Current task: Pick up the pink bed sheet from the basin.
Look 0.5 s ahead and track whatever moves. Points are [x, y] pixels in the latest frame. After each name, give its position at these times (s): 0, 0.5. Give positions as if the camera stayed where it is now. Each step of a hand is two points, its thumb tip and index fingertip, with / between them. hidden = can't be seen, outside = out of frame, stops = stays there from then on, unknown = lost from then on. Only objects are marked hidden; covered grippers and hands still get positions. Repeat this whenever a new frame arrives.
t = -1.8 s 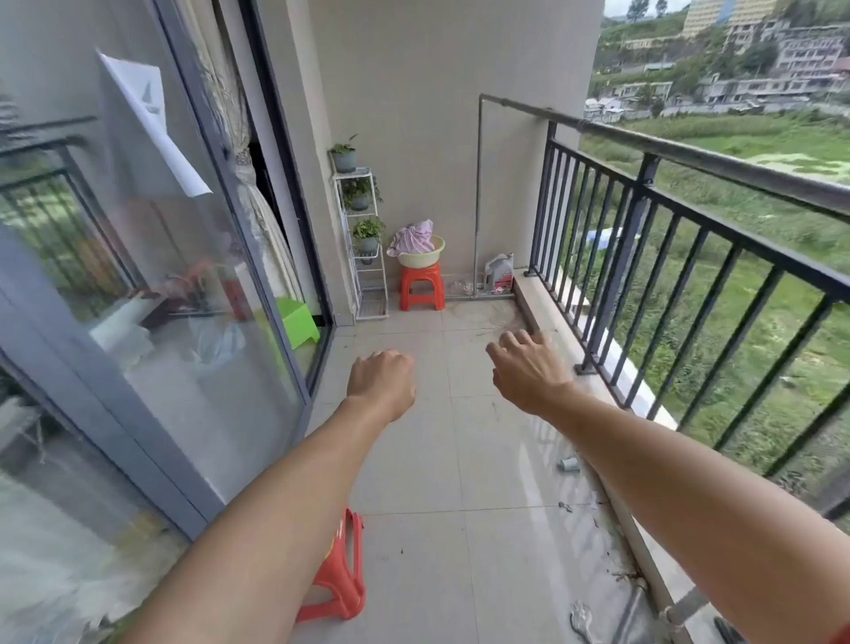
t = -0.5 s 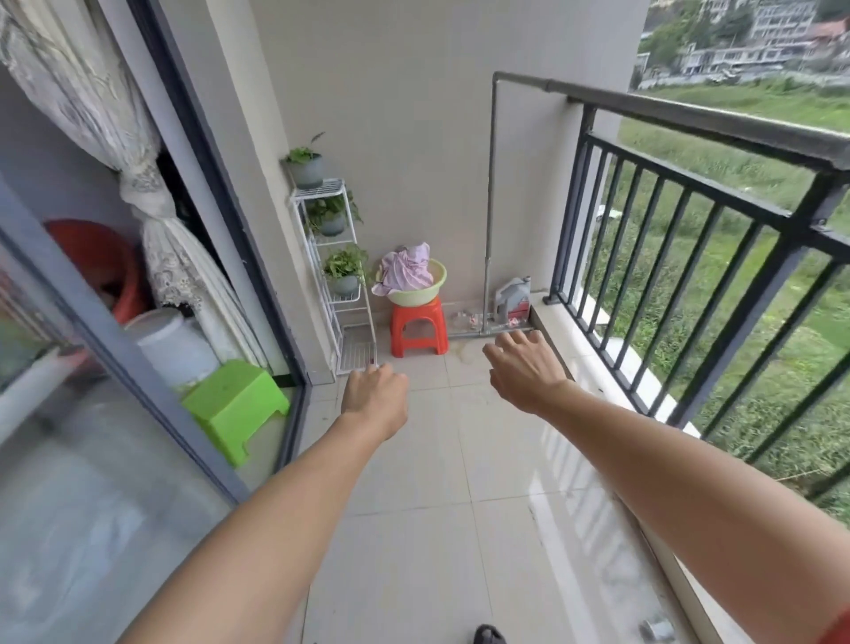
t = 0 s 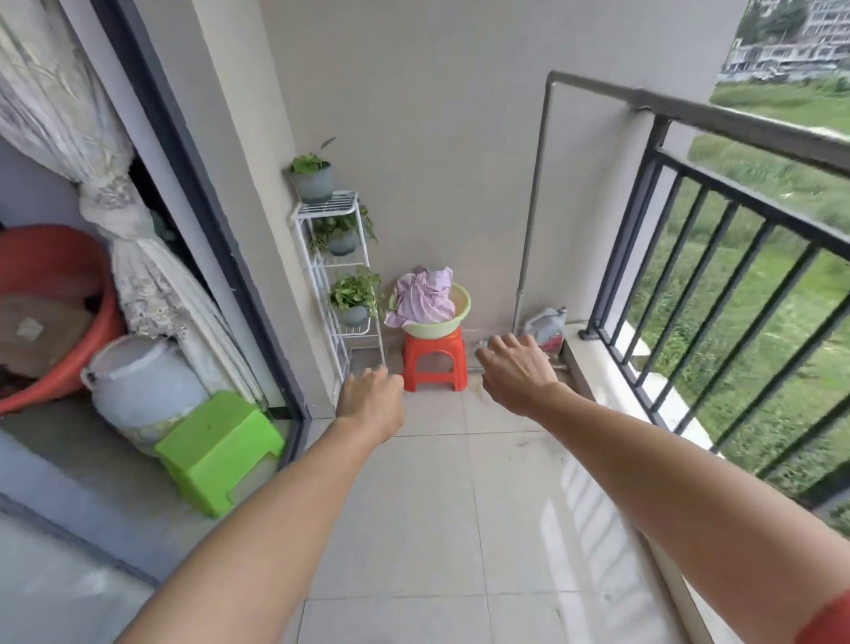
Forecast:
left hand: [392, 392]/[391, 389] [381, 293]/[382, 291]
right hand: [488, 379]/[486, 357] [450, 291]/[452, 283]

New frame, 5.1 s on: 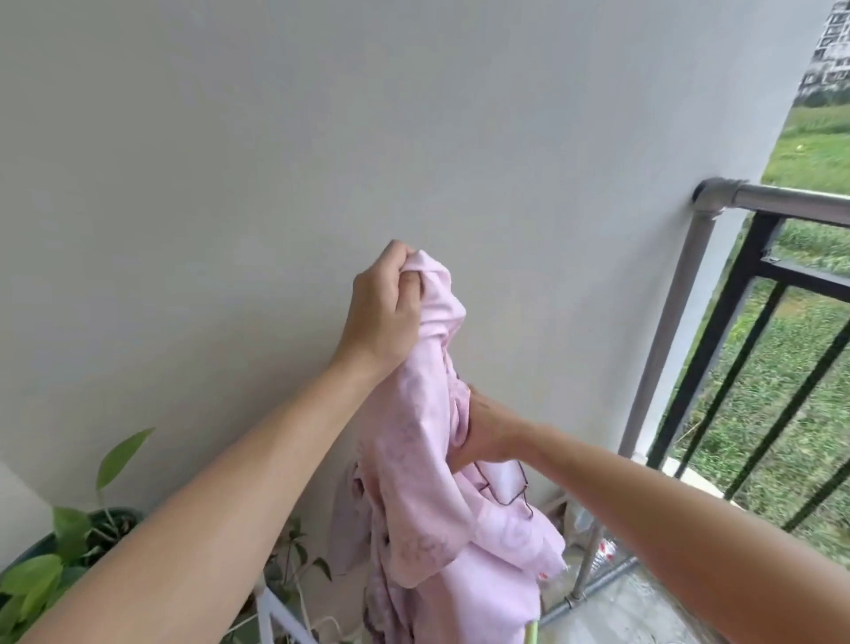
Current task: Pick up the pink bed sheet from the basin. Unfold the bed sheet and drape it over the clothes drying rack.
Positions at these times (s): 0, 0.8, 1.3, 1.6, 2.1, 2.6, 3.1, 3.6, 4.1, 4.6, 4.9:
pink floral bed sheet: [438, 491] [470, 467] [465, 516] [505, 469] [688, 304] [800, 304] [828, 367] outside outside outside outside
left hand: [402, 275]/[406, 286] [398, 398]/[387, 391] [432, 315]/[445, 298] [488, 419]/[446, 361] [610, 180]/[598, 197] [785, 162]/[804, 154] [841, 257]/[821, 236] outside outside outside outside
right hand: [437, 470]/[423, 397] [538, 192]/[565, 183] [527, 391]/[527, 391] [609, 187]/[566, 167] unknown

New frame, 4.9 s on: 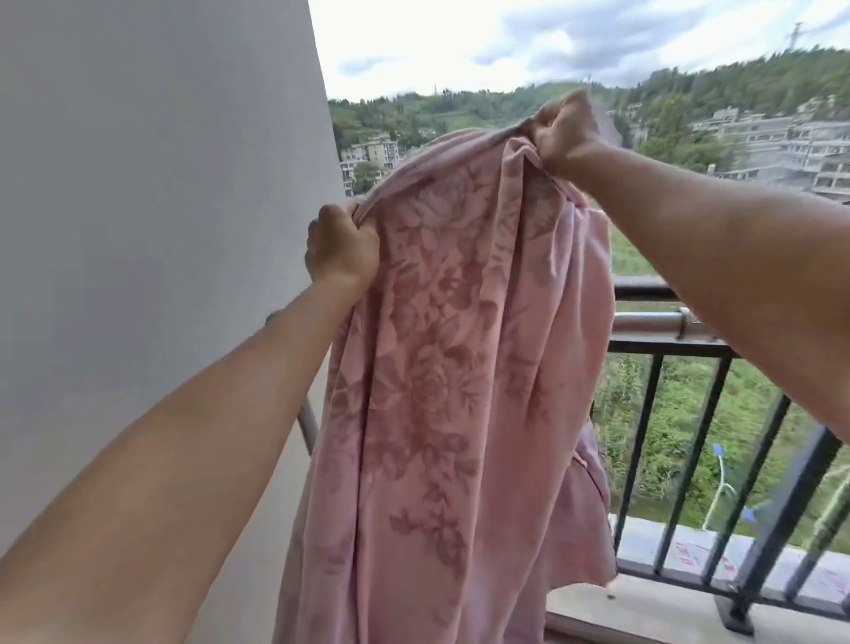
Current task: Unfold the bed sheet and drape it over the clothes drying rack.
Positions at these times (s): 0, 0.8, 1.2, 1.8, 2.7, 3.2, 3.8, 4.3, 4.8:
pink floral bed sheet: [452, 392] [448, 479] [532, 434] [559, 480] [515, 435] [553, 462] [554, 412] [552, 450] [576, 440]
left hand: [364, 216]/[367, 236] [473, 315]/[460, 305] [430, 270]/[424, 295] [370, 334]/[347, 321] [312, 280]/[317, 298] [374, 287]/[349, 292] [339, 226]/[341, 222] [373, 297]/[377, 294] [426, 294]/[409, 289]
right hand: [514, 124]/[520, 140] [538, 397]/[552, 407] [755, 117]/[731, 127] [605, 260]/[599, 253] [601, 204]/[604, 231] [601, 270]/[615, 268] [556, 198]/[558, 198] [509, 300]/[513, 286] [620, 214]/[609, 208]

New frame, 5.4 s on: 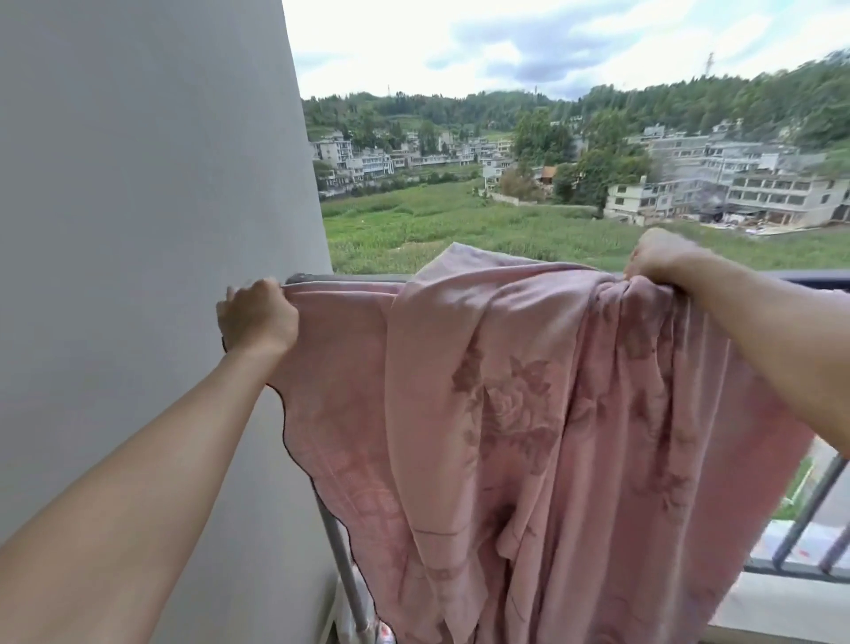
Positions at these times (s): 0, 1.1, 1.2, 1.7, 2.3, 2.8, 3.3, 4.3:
pink floral bed sheet: [525, 438] [565, 465] [557, 460] [707, 465] [668, 462] [688, 486] [777, 457] outside
left hand: [276, 293]/[278, 300] [532, 326]/[515, 305] [629, 360]/[606, 314] [705, 267]/[694, 267] [715, 294]/[701, 295] [806, 322]/[771, 300] [841, 248]/[849, 250] outside
right hand: [623, 283]/[635, 278] [713, 255]/[715, 263] [795, 278]/[807, 282] outside outside outside outside outside

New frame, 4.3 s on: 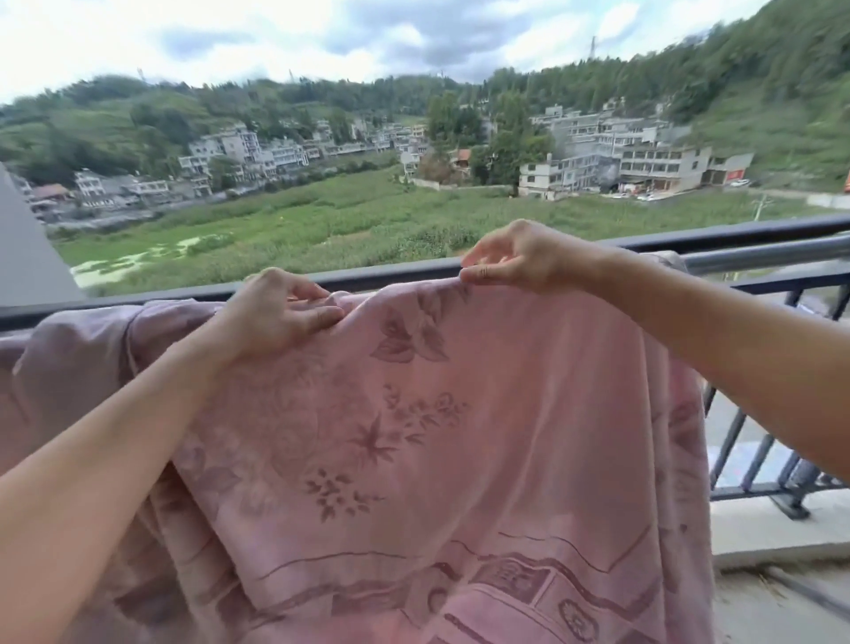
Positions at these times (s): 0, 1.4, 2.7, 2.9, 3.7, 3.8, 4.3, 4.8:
pink floral bed sheet: [385, 465] [259, 535] [154, 502] [178, 501] [322, 485] [346, 479] [487, 432] [566, 422]
left hand: [347, 308]/[338, 310] outside [31, 315]/[55, 319] [37, 321]/[59, 352] [312, 312]/[314, 296] [408, 303]/[409, 292] [561, 264]/[560, 275] [660, 238]/[653, 246]
right hand: [462, 276]/[465, 274] [126, 316]/[137, 292] [136, 329]/[155, 319] [221, 279]/[237, 283] [618, 268]/[641, 260] [661, 286]/[695, 264] [790, 221]/[812, 258] [825, 218]/[822, 214]

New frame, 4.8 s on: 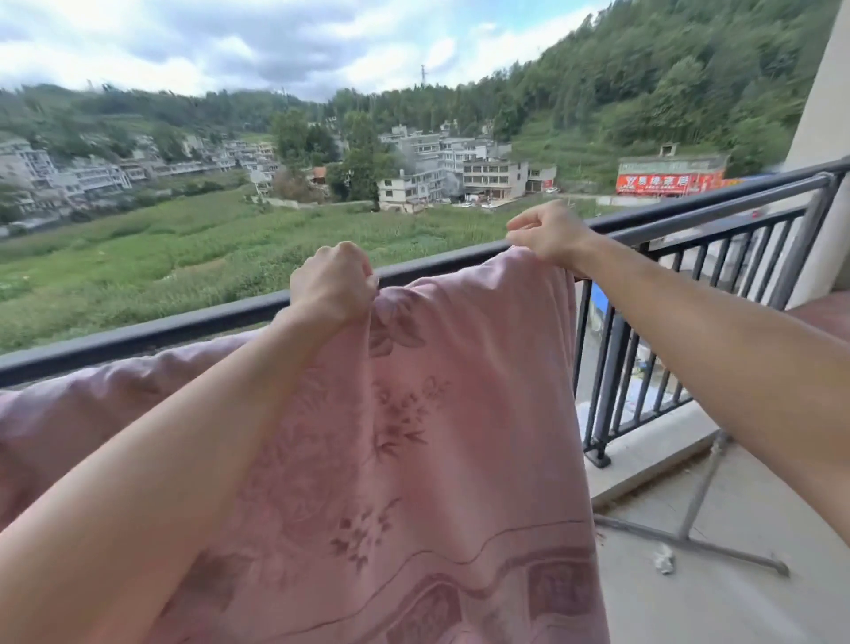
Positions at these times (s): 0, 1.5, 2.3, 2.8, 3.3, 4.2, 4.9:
pink floral bed sheet: [345, 471] [474, 425] [572, 393] [543, 362] [669, 328] [662, 373] [627, 365]
left hand: [373, 276]/[371, 284] [577, 233]/[564, 230] [629, 226]/[620, 230] [722, 245]/[688, 227] [703, 227]/[686, 230] [572, 237]/[577, 237] [680, 180]/[665, 180]
right hand: [507, 243]/[510, 238] [648, 223]/[653, 243] [713, 212]/[724, 221] [710, 197]/[706, 202] [694, 202]/[683, 205] [614, 211]/[605, 209] [699, 110]/[695, 133]

